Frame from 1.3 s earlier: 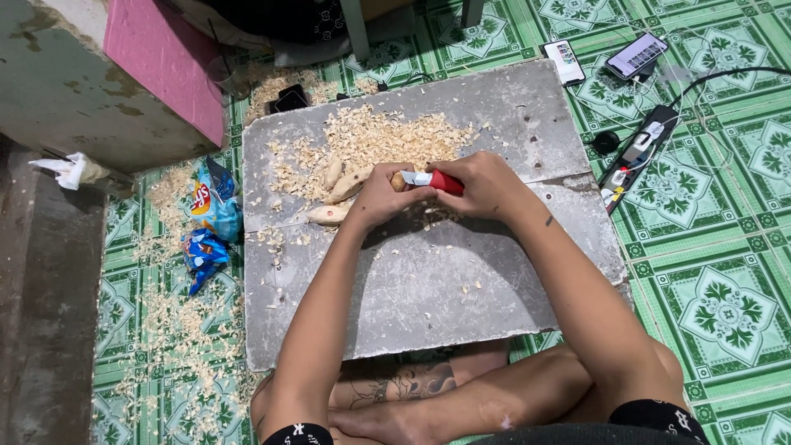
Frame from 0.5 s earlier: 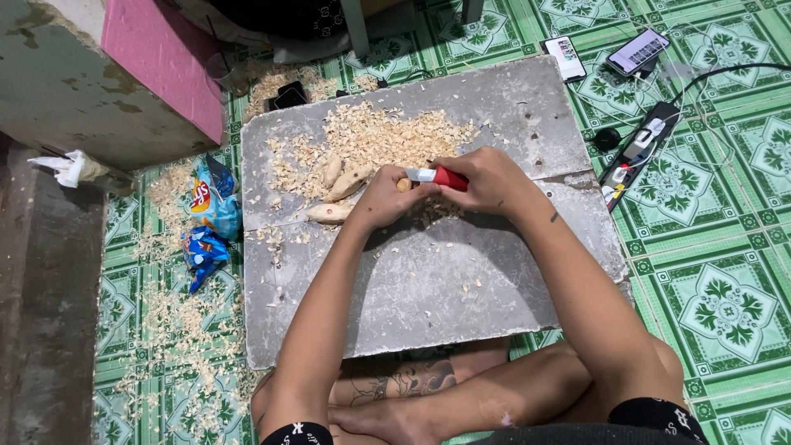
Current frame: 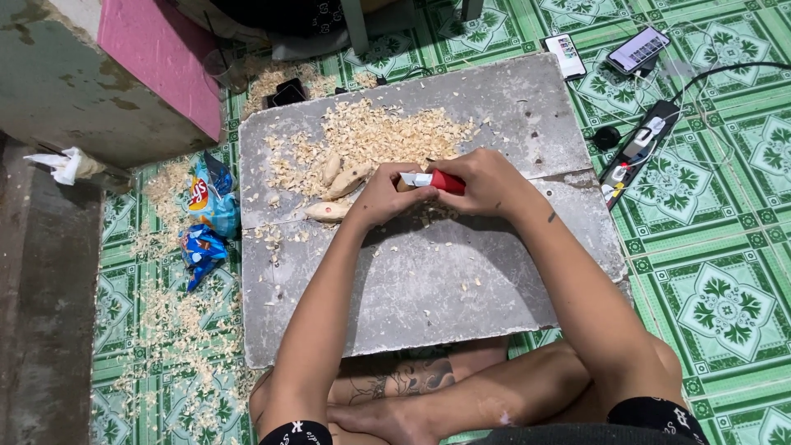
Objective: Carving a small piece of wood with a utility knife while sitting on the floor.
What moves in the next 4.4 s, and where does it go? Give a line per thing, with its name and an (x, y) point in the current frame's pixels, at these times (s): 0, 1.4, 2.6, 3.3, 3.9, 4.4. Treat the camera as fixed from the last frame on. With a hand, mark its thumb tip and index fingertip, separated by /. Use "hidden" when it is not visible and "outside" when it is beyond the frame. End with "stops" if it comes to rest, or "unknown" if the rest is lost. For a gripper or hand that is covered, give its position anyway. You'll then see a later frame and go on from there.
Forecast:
left hand: (440, 186)/(422, 193) (437, 184)/(411, 193) (439, 195)/(414, 201) (431, 188)/(407, 192) (435, 193)/(412, 201) (439, 188)/(405, 201)

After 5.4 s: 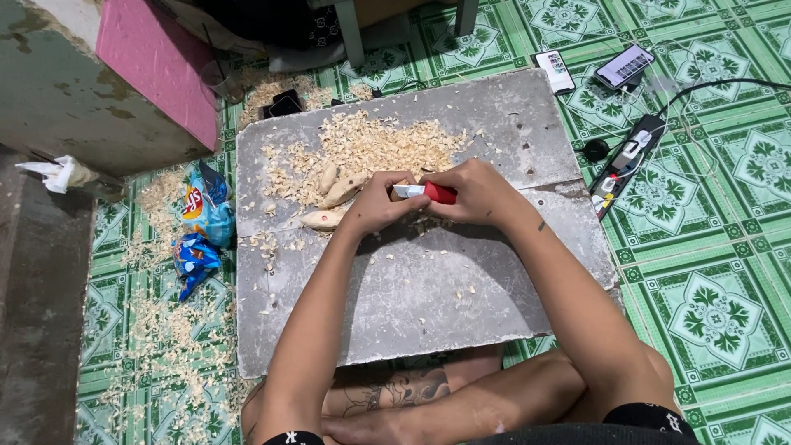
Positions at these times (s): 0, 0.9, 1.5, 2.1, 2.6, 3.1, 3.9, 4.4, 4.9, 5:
left hand: (432, 198)/(418, 200) (427, 186)/(406, 198) (431, 201)/(413, 203) (430, 201)/(407, 206) (432, 201)/(400, 208) (434, 199)/(403, 204) (431, 203)/(404, 209) (428, 195)/(394, 204) (435, 199)/(405, 203) (434, 201)/(406, 203)
right hand: (424, 206)/(420, 185) (428, 188)/(427, 169) (423, 205)/(420, 185) stops

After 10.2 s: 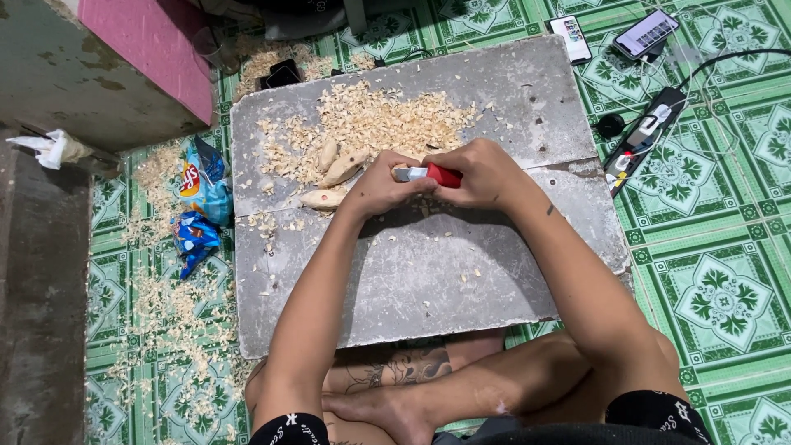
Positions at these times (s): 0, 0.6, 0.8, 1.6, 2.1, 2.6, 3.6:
red utility knife: (433, 173) (437, 155) (450, 137) (443, 150) (435, 172) (436, 165) (432, 175)
left hand: (443, 185)/(416, 194) (439, 167)/(416, 182) (425, 155)/(419, 170) (436, 169)/(426, 167) (437, 184)/(418, 185) (437, 178)/(413, 185) (438, 190)/(408, 192)
right hand: (426, 188)/(422, 165) (429, 170)/(429, 150) (437, 149)/(444, 133) (432, 164)/(436, 146) (428, 187)/(425, 165) (432, 180)/(429, 156) (427, 190)/(425, 168)

